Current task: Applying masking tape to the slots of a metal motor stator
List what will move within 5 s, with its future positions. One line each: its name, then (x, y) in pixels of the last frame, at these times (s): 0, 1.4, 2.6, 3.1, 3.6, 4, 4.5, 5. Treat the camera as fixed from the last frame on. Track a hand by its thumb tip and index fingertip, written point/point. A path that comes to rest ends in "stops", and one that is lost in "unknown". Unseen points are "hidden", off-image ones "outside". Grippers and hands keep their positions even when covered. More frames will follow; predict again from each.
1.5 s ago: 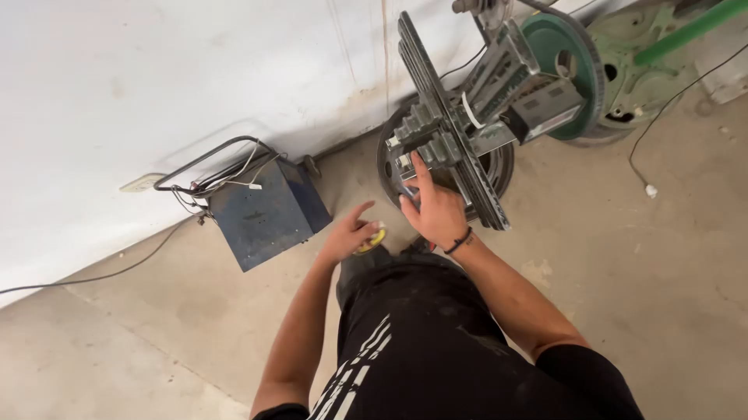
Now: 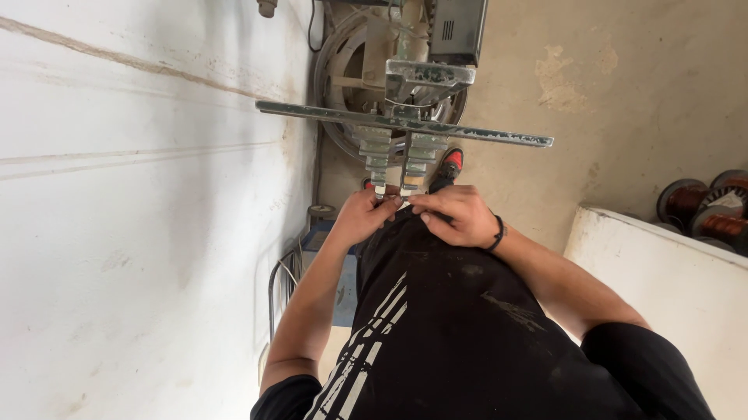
masking tape roll: (401, 205) hidden hidden hidden hidden (414, 199) stops
right hand: (422, 214)/(411, 199) (438, 180)/(427, 155) (437, 178)/(429, 155) (437, 179)/(428, 155) (435, 182)/(429, 155) (434, 208)/(423, 182) (425, 199)/(411, 180) (430, 199)/(419, 182)

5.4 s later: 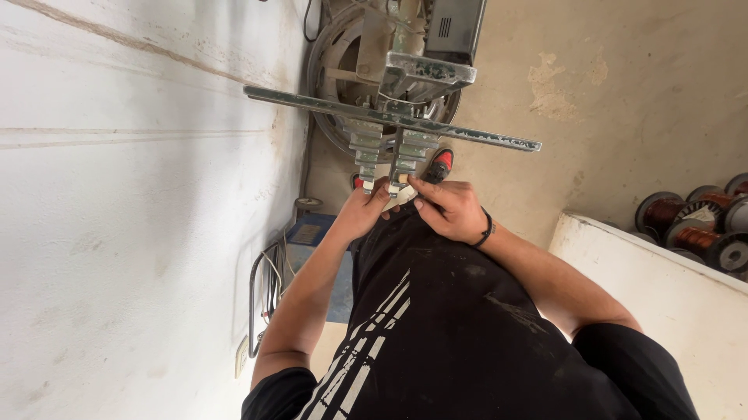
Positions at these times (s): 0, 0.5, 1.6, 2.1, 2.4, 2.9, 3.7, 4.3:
masking tape roll: (400, 198) (396, 199) (375, 206) (375, 207) (375, 208) (375, 210) (408, 244) (605, 322)
small cardboard strip: (403, 178) (401, 178) (400, 178) (401, 179) (400, 178) (399, 180) (419, 250) (614, 329)
left hand: (395, 186)/(401, 184) (393, 189)/(397, 186) (386, 205)/(394, 173) (384, 203)/(397, 174) (385, 210)/(393, 177) (389, 212)/(391, 174) (419, 253)/(431, 237) (607, 324)/(609, 320)
right hand: (418, 200)/(410, 180) (415, 193)/(402, 178) (419, 194)/(407, 180) (414, 200)/(406, 176) (411, 202)/(406, 176) (411, 182)/(404, 180) (427, 255)/(428, 253) (633, 344)/(644, 346)

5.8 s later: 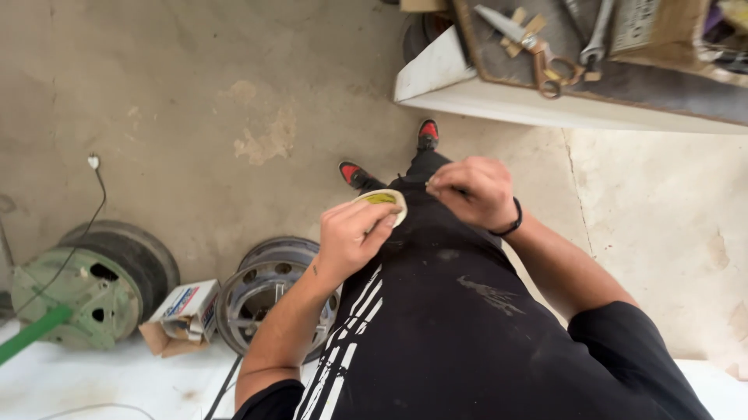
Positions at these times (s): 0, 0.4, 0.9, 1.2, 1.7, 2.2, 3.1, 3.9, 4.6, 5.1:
masking tape roll: (383, 208) (488, 151) (545, 124) (542, 130) (470, 68) outside outside hidden hidden hidden
scissors with brown handles: (532, 47) (532, 47) (532, 47) (532, 47) (532, 47) (532, 47) (530, 50) (417, 297) outside outside
small cardboard strip: hidden (478, 146) (526, 125) (525, 122) (525, 61) outside outside hidden hidden hidden
left hand: (400, 216)/(403, 208) (487, 140)/(495, 133) (543, 111)/(547, 109) (534, 118)/(540, 110) (488, 87)/(484, 52) outside outside (413, 360)/(408, 356) outside outside
right hand: (432, 184)/(432, 183) (495, 141)/(499, 133) (543, 120)/(542, 105) (541, 121)/(536, 101) (543, 44)/(548, 33) (549, 4)/outside (533, 61)/(545, 42) (426, 306)/(414, 297) outside outside

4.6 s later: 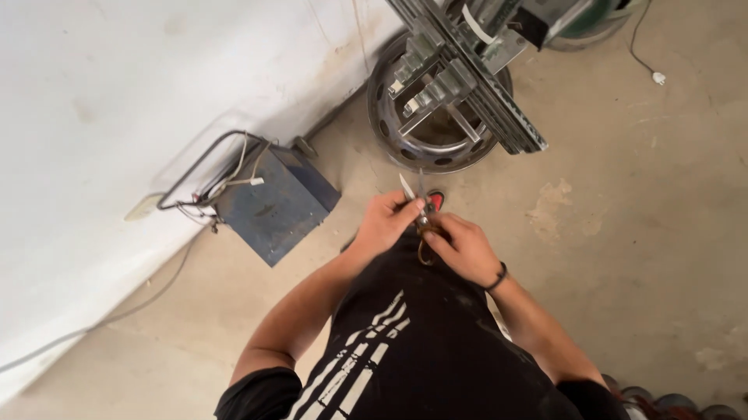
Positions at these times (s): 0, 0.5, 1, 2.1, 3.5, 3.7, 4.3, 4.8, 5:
scissors with brown handles: (423, 218) (411, 154) (416, 145) (431, 149) (445, 196) (444, 187) (453, 180) (437, 171) (424, 147)
small cardboard strip: hidden hidden hidden hidden hidden hidden (386, 74) (379, 72) (395, 100)
scrap of white masking tape: (396, 86) (396, 86) (396, 86) (396, 86) (397, 87) (393, 83) (385, 74) (377, 70) (392, 97)
left hand: (420, 203)/(415, 214) (407, 136)/(404, 148) (406, 127)/(408, 135) (400, 129)/(415, 134) (396, 104)/(391, 92) (393, 88)/(395, 87) (383, 70)/(376, 58) (375, 69)/(372, 50) (385, 97)/(388, 81)
right hand: (426, 235)/(424, 219) (407, 164)/(417, 162) (410, 153)/(427, 152) (429, 160)/(448, 145) (432, 203)/(452, 204) (433, 192)/(452, 193) (444, 186)/(460, 185) (414, 166)/(430, 173) (392, 139)/(404, 135)

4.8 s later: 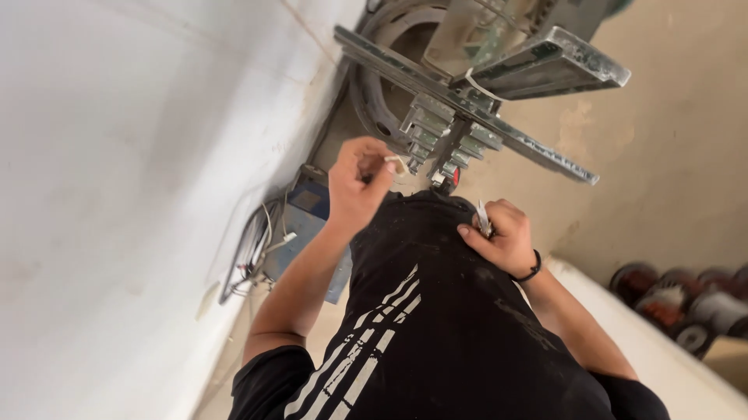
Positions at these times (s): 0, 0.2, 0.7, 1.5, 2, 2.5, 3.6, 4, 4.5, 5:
scissors with brown handles: (484, 224) (470, 219) (487, 289) outside outside outside outside outside outside outside
small cardboard strip: (400, 167) (432, 198) (464, 273) outside outside outside outside outside outside outside
scrap of white masking tape: (396, 163) (425, 196) (453, 261) outside outside outside outside (647, 379) (575, 282) (535, 229)
left hand: (395, 164)/(386, 149) (419, 198)/(416, 182) (451, 266)/(456, 257) outside outside outside outside (723, 397)/(716, 397) outside outside
right hand: (460, 228)/(478, 230) (436, 225)/(445, 214) (458, 279)/(462, 280) outside outside outside outside outside outside outside

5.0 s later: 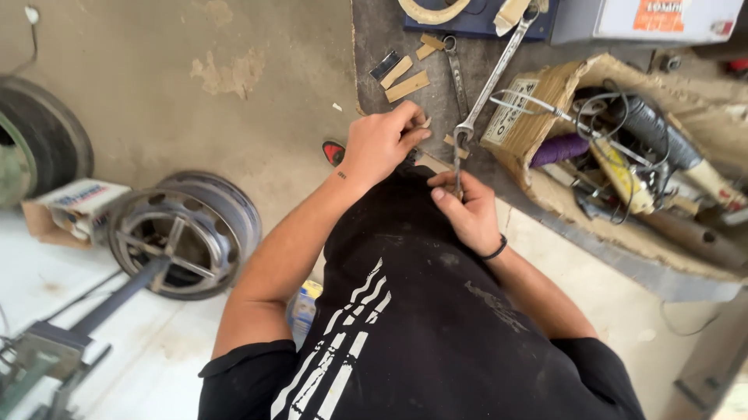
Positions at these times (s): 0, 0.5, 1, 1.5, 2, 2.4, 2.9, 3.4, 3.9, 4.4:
scissors with brown handles: (458, 181) (433, 198) (265, 337) outside outside outside outside outside outside outside
left hand: (427, 132)/(418, 120) (396, 196)/(400, 185) (244, 351)/(246, 338) outside outside outside outside outside outside outside
right hand: (434, 190)/(432, 180) (419, 212)/(410, 190) (283, 338)/(285, 323) outside/(212, 418) outside outside outside outside outside outside

